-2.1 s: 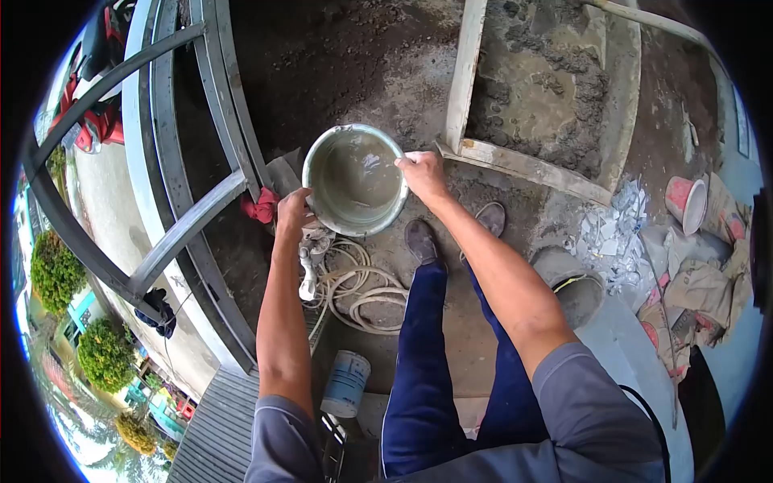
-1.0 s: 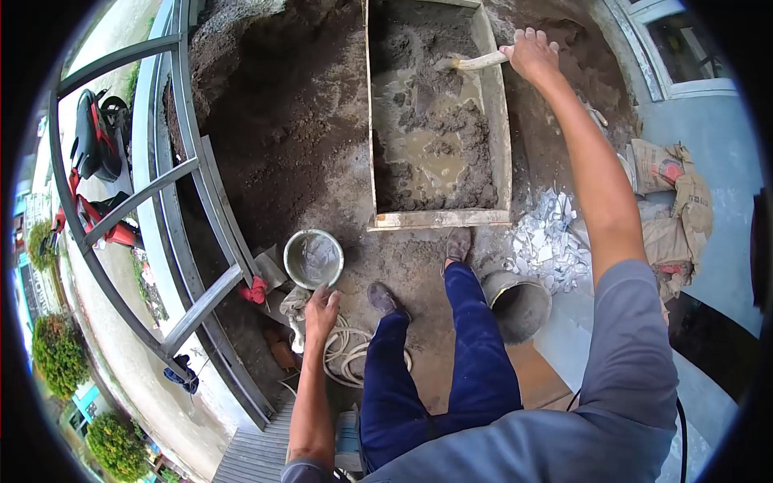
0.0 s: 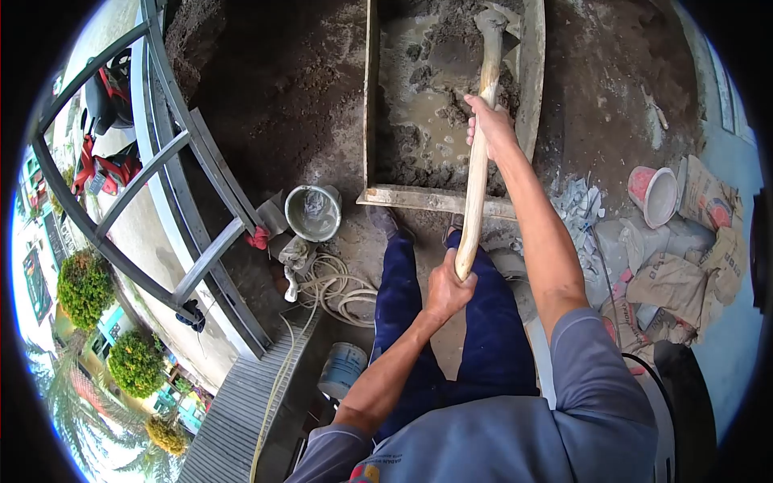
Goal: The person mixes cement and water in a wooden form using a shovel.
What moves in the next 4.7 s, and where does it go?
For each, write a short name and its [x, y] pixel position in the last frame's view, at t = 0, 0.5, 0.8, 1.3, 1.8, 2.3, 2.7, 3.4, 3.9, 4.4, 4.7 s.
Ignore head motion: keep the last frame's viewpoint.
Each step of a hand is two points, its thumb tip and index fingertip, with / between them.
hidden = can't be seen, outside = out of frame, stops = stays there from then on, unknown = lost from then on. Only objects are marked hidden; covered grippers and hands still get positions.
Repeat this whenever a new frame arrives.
wooden-handled hoe (shovel): [482, 133] [414, 198] [440, 162] [424, 210] [400, 182] [424, 132] [410, 185] [405, 193] [457, 146] [398, 201] [479, 163]
left hand: [470, 273]/[460, 260] [414, 321]/[403, 311] [405, 311]/[397, 294] [398, 343]/[391, 330] [386, 292]/[379, 285] [396, 261]/[385, 250] [396, 313]/[389, 301] [383, 302]/[375, 295] [417, 276]/[411, 264] [347, 317]/[346, 305] [434, 288]/[432, 276]
right hand: [465, 96]/[472, 109] [397, 175]/[401, 181] [414, 124]/[418, 131] [404, 181]/[409, 189] [384, 155]/[388, 160] [402, 88]/[407, 96] [388, 161]/[395, 167] [391, 167]/[394, 172] [440, 103]/[444, 111] [387, 170]/[391, 176] [466, 124]/[470, 133]

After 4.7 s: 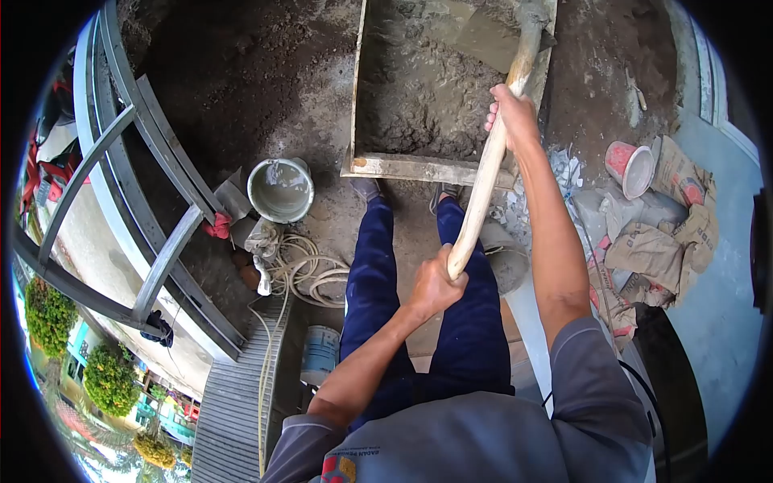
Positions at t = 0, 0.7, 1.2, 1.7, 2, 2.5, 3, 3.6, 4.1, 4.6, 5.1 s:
wooden-handled hoe (shovel): [498, 133] [446, 146] [469, 163] [494, 120] [486, 146] [453, 147] [492, 151] [457, 139] [444, 153] [430, 135] [497, 124]
left hand: [460, 273]/[455, 258] [397, 298]/[388, 285] [437, 277]/[430, 266] [445, 272]/[439, 258] [471, 264]/[464, 255] [405, 311]/[400, 293] [493, 266]/[485, 257] [399, 299]/[391, 284] [446, 264]/[430, 257] [362, 292]/[360, 278] [503, 239]/[492, 234]
right hand: [494, 90]/[495, 99] [444, 100]/[447, 108] [460, 131]/[464, 138] [485, 78]/[490, 86] [474, 116]/[478, 124] [446, 109]/[450, 117] [476, 123]/[482, 128] [452, 100]/[458, 109] [425, 122]/[433, 127] [426, 97]/[431, 106] [476, 94]/[482, 101]

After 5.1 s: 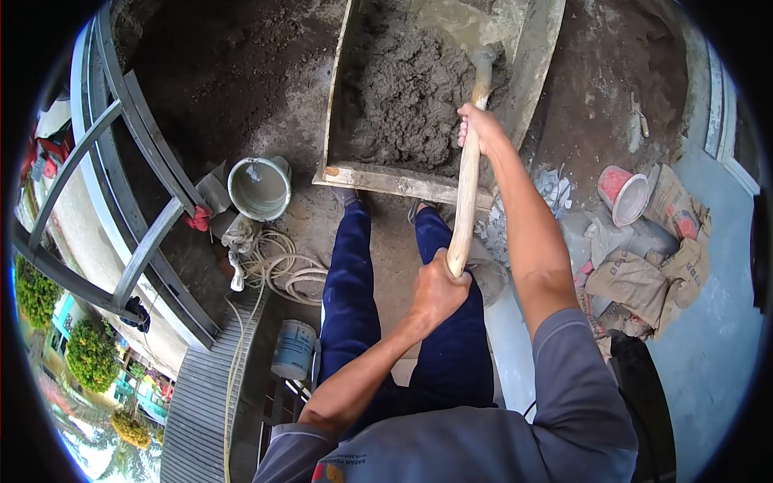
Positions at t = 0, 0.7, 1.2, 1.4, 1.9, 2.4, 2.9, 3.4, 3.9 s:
wooden-handled hoe (shovel): [472, 145] [428, 151] [483, 154] [471, 181] [467, 184] [487, 109] [459, 159] [374, 182] [506, 98]
left hand: [461, 270]/[451, 262] [365, 316]/[360, 303] [475, 282]/[469, 270] [472, 302]/[465, 291] [421, 356]/[409, 334] [428, 249]/[419, 235] [437, 279]/[426, 268] [280, 330]/[283, 310] [461, 231]/[458, 217]
right hand: [457, 109]/[464, 117] [423, 115]/[431, 120] [469, 125]/[473, 131] [456, 151]/[460, 156] [461, 134]/[467, 144] [472, 62]/[479, 76] [450, 129]/[455, 136] [376, 144]/[381, 153] [500, 49]/[508, 59]

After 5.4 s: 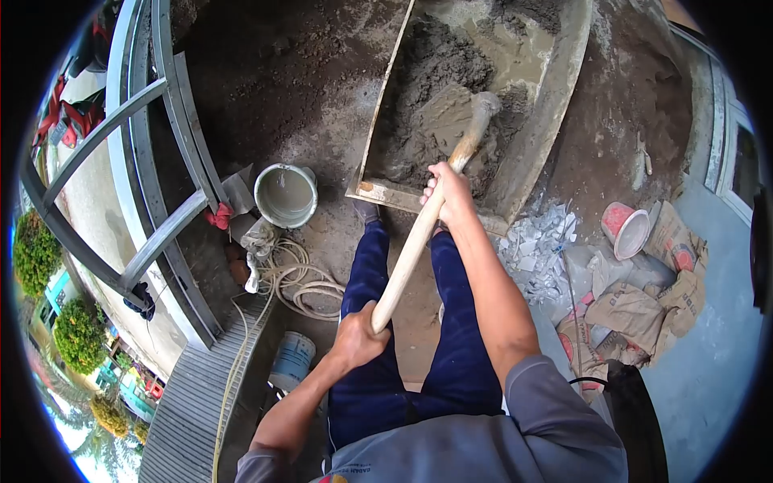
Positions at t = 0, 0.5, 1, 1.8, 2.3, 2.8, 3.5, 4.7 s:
wooden-handled hoe (shovel): [436, 199] [546, 126] [494, 192] [428, 222] [537, 148] [515, 144] [525, 134] [536, 117]
left hand: [383, 329]/[377, 316] [513, 237]/[505, 222] [489, 289]/[477, 279] [325, 346]/[320, 335] [480, 280]/[472, 267] [490, 248]/[483, 240] [512, 236]/[501, 227] [505, 242]/[495, 234]
right hand: [432, 167]/[435, 175] [539, 82]/[540, 89] [480, 165]/[484, 170] [428, 194]/[427, 202] [530, 118]/[532, 127] [508, 116]/[508, 122] [512, 103]/[514, 108] [527, 79]/[530, 85]

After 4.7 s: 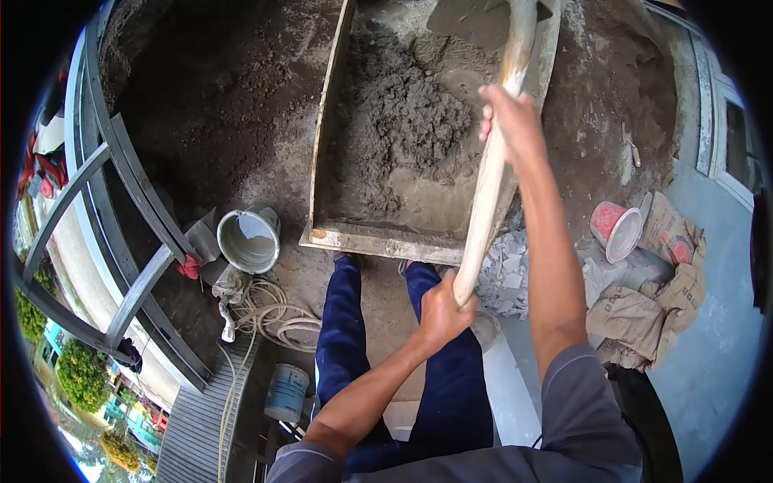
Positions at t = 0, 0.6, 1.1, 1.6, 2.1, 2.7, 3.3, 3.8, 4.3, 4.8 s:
wooden-handled hoe (shovel): [498, 139] [473, 171] [486, 175] [421, 230] [346, 293] [468, 172] [417, 179] [422, 228] [424, 282] [381, 283]
left hand: [470, 293]/[458, 285] [448, 297]/[438, 286] [423, 345]/[411, 327] [392, 364]/[378, 343] [270, 399]/[263, 389] [407, 323]/[394, 311] [435, 322]/[425, 315] [448, 355]/[430, 344] [358, 445]/[350, 422] [310, 398]/[305, 388]
right hand: [483, 91]/[489, 96] [465, 133]/[468, 139] [479, 120]/[480, 129] [414, 179]/[421, 186] [334, 265]/[338, 272] [465, 124]/[469, 131] [395, 140]/[402, 143] [398, 187]/[407, 190] [421, 232]/[426, 239] [372, 251]/[377, 260]

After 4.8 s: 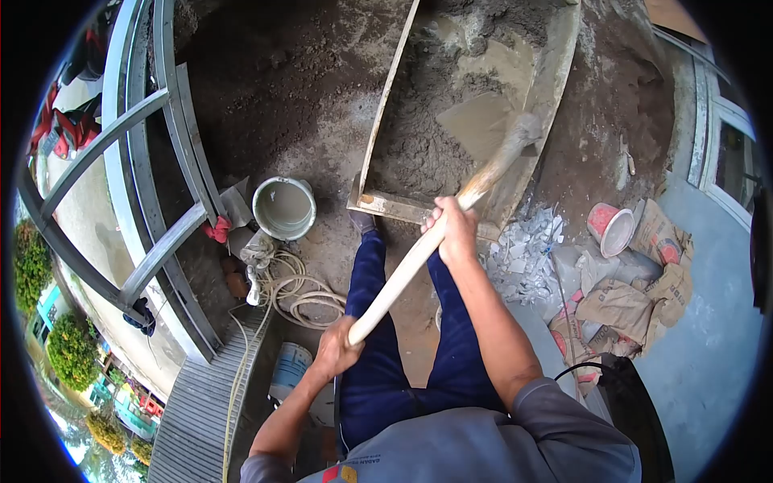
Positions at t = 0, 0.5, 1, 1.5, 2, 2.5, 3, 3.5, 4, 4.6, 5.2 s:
wooden-handled hoe (shovel): [441, 227] [464, 150] [445, 146] [459, 205] [489, 175] [438, 122] [422, 191] [495, 194] [489, 204] [462, 148] [468, 205]
left hand: [359, 340]/[356, 330] [414, 268]/[406, 259] [468, 244]/[449, 236] [477, 337]/[455, 321] [417, 277]/[412, 261] [446, 226]/[435, 220] [451, 291]/[441, 291] [559, 309]/[532, 303] [413, 285]/[411, 269] [479, 251]/[470, 249] [499, 296]/[485, 297]
right hand: [440, 199]/[442, 207] [458, 124]/[462, 130] [423, 116]/[428, 119] [440, 174]/[448, 182] [485, 148]/[485, 154] [423, 90]/[427, 94] [402, 170]/[408, 173] [463, 165]/[471, 171] [481, 182]/[482, 187] [444, 121]/[447, 126] [445, 184]/[449, 186]

